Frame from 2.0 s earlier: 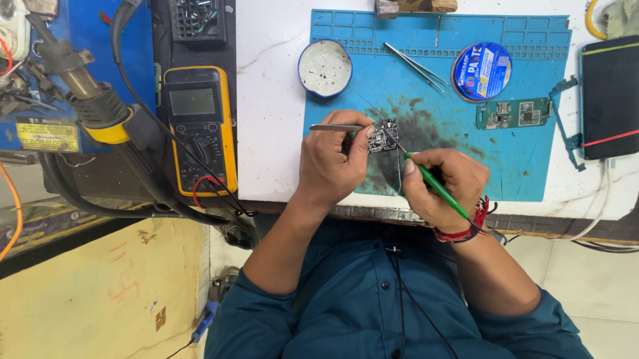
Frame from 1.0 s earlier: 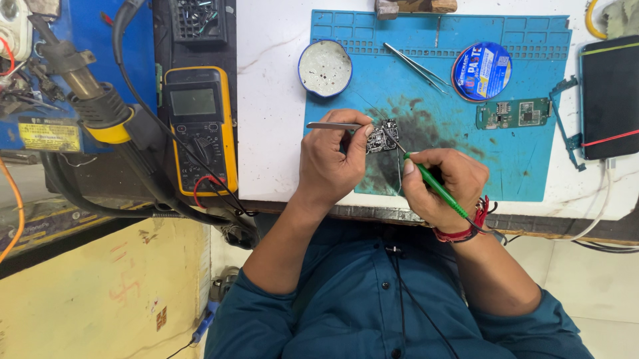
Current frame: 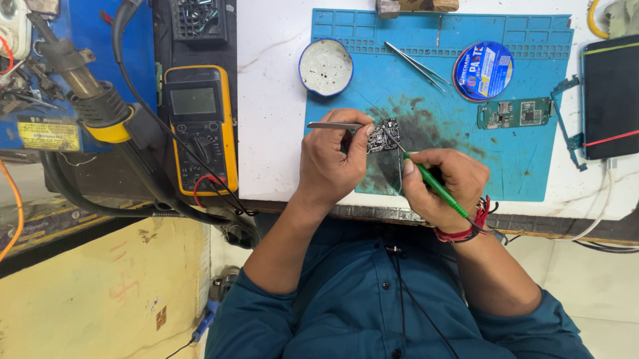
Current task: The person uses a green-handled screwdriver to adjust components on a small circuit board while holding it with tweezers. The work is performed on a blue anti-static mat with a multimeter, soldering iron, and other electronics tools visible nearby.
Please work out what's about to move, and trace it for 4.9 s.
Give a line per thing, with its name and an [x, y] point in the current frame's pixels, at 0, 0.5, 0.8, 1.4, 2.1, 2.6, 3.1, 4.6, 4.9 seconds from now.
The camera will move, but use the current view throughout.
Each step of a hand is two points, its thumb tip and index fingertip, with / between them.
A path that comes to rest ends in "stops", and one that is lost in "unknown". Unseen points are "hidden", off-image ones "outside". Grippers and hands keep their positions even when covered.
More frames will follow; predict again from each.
green-handled soldering iron: [427, 177] [428, 177] [447, 163] [439, 161] stops
right hand: [409, 161]/[416, 158] [411, 162]/[417, 159] [433, 154]/[437, 146] [422, 151]/[426, 146] stops

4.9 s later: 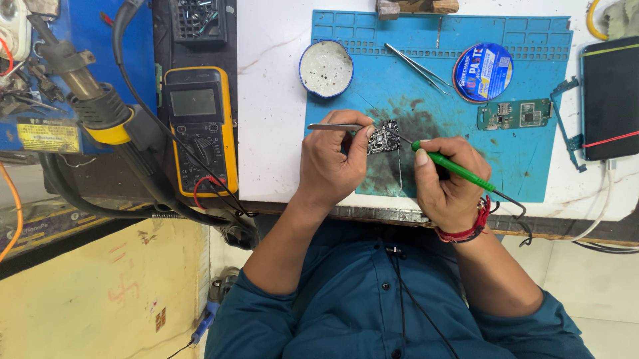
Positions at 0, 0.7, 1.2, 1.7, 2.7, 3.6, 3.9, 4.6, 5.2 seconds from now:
green-handled soldering iron: [439, 160] [439, 161] [448, 160] [440, 160] [424, 161] [417, 145] [447, 149] [435, 170] [434, 170]
flat steel tweezers: [342, 127] [342, 126] [341, 126] [342, 126] [328, 124] [320, 125] [326, 122] [336, 122] [338, 122]
left hand: [369, 127]/[367, 123] [370, 126]/[367, 123] [369, 127]/[366, 123] [369, 126]/[366, 123] [358, 120]/[353, 117] [358, 122]/[353, 120] [363, 123]/[360, 121] stops
right hand: [422, 149]/[427, 144] [422, 150]/[427, 145] [431, 148]/[435, 143] [424, 149]/[428, 144] [406, 156]/[404, 145] [396, 153]/[402, 129] [430, 147]/[449, 129] [420, 155]/[421, 157] [418, 156]/[419, 158]

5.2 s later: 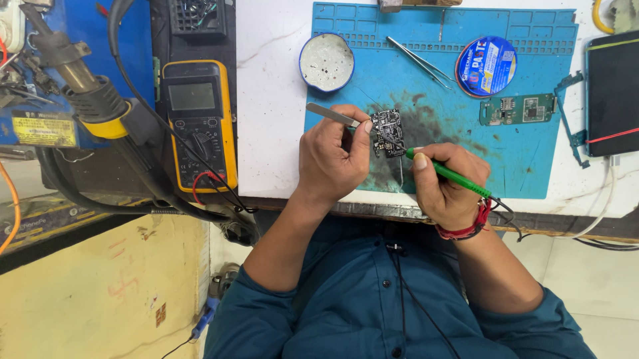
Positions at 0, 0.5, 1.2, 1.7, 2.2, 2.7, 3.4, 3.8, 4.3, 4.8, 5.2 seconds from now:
right hand: [419, 153]/[421, 154] [419, 153]/[420, 155] [423, 161]/[431, 157] [416, 166]/[426, 161] [420, 164]/[430, 163] [420, 162]/[429, 161] [427, 161]/[435, 161] stops

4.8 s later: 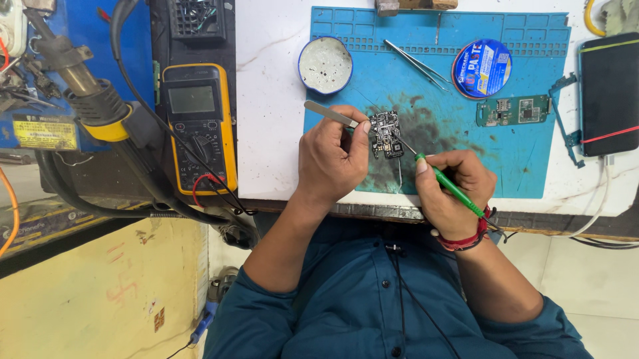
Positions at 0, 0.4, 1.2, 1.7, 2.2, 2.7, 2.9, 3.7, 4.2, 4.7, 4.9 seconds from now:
green-handled soldering iron: [438, 176] [439, 176] [440, 176] [439, 178] [429, 180] [428, 180] [427, 181] [409, 136] [442, 170] [432, 187] [431, 186]
right hand: [423, 162]/[431, 162] [424, 162]/[432, 162] [424, 163]/[432, 162] [422, 166]/[430, 165] [411, 167]/[421, 166] [409, 167]/[419, 168] [409, 169]/[419, 168] [396, 148]/[394, 120] [434, 165]/[434, 145] [416, 174]/[425, 173] [414, 173]/[424, 172]

